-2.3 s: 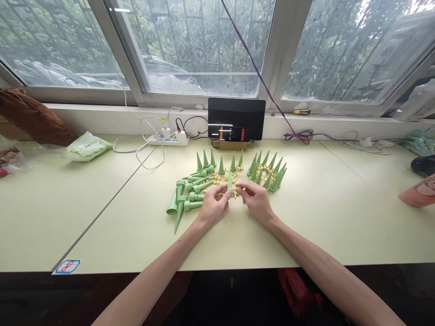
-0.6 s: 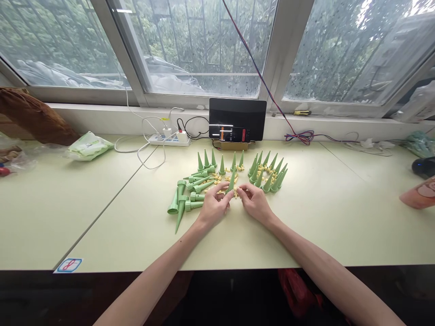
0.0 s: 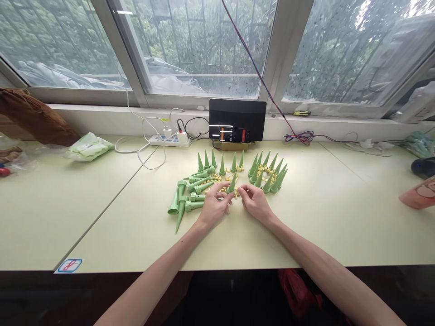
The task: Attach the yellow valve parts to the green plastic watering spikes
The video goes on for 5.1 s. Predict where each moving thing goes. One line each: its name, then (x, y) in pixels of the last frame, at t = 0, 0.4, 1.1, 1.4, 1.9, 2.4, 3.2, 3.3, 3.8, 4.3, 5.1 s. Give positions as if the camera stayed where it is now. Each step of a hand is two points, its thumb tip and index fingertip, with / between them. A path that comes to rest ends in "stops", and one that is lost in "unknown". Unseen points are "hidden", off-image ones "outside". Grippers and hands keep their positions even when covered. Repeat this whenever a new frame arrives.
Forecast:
left hand: (238, 192)/(234, 185) (228, 184)/(226, 195) (234, 188)/(233, 197) (235, 192)/(232, 194) (236, 192)/(233, 191) (235, 192)/(233, 189) (229, 184)/(233, 203) (230, 184)/(233, 203) (233, 188)/(232, 198) (235, 191)/(235, 190) (234, 192)/(239, 186)

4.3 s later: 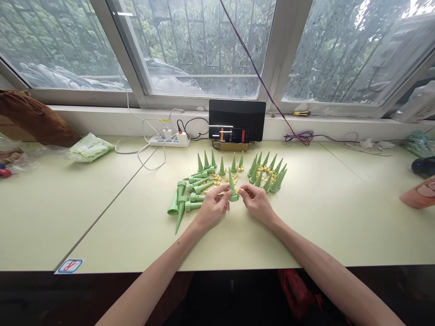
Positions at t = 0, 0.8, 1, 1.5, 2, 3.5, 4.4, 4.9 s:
left hand: (235, 191)/(235, 190) (234, 192)/(239, 186) (231, 187)/(230, 184) (233, 187)/(229, 199) (235, 192)/(232, 195) (234, 193)/(232, 184) (230, 185)/(234, 203) (234, 191)/(234, 197)

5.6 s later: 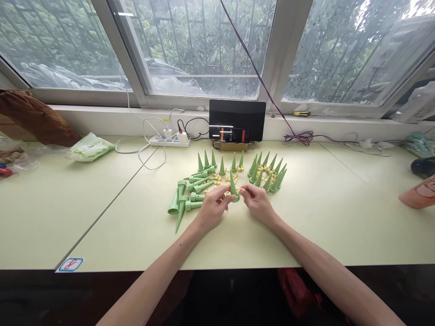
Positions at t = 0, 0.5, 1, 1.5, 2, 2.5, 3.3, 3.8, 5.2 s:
left hand: (235, 195)/(238, 188) (234, 194)/(238, 186) (226, 183)/(230, 204) (233, 187)/(232, 206) (237, 194)/(230, 204) (238, 198)/(231, 199) (237, 197)/(229, 196) (236, 197)/(231, 195) (233, 190)/(233, 200)

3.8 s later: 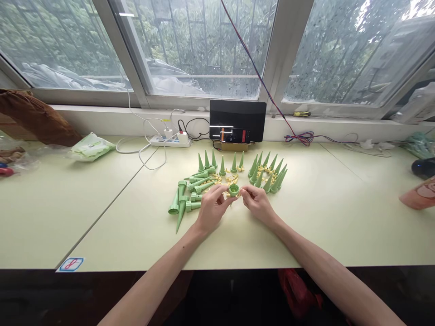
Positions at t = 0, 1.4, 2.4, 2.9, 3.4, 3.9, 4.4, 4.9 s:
left hand: (237, 197)/(231, 195) (233, 191)/(233, 200) (235, 197)/(239, 190) (234, 193)/(234, 184) (234, 186)/(232, 205) (236, 196)/(230, 205) (237, 198)/(230, 202) (236, 198)/(230, 198)

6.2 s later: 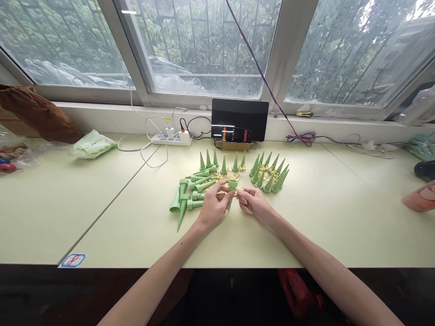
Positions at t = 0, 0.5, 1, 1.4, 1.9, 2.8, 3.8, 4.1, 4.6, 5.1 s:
left hand: (236, 191)/(232, 182) (236, 192)/(232, 187) (237, 192)/(231, 191) (238, 192)/(233, 189) (238, 191)/(234, 188) (237, 194)/(236, 188) (232, 196)/(228, 202) (233, 196)/(230, 188) (243, 209)/(239, 217) (245, 211)/(231, 221)
right hand: (237, 190)/(244, 200) (237, 195)/(243, 202) (236, 197)/(243, 206) (235, 197)/(239, 205) (235, 195)/(239, 203) (241, 186)/(241, 198) (247, 181)/(246, 197) (246, 181)/(246, 197) (248, 181)/(252, 194) (239, 178)/(237, 184)

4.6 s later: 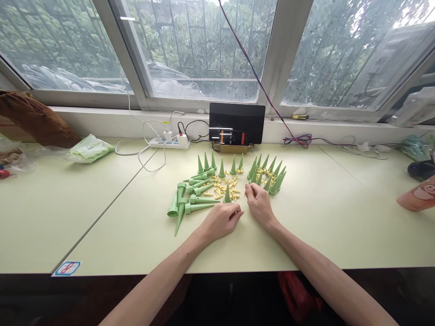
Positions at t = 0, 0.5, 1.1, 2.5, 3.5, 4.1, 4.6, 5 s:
small yellow valve part: hidden hidden (228, 178) (240, 186) (238, 187) stops
left hand: (242, 212)/(238, 220) (244, 214)/(229, 224) (246, 215)/(231, 223) (227, 197)/(224, 201) (230, 196)/(229, 196) (228, 191)/(226, 189) stops
right hand: (246, 183)/(250, 197) (238, 180)/(236, 187) (231, 180)/(228, 183) (242, 187)/(240, 188) (240, 188)/(239, 195) (239, 189)/(237, 191) stops

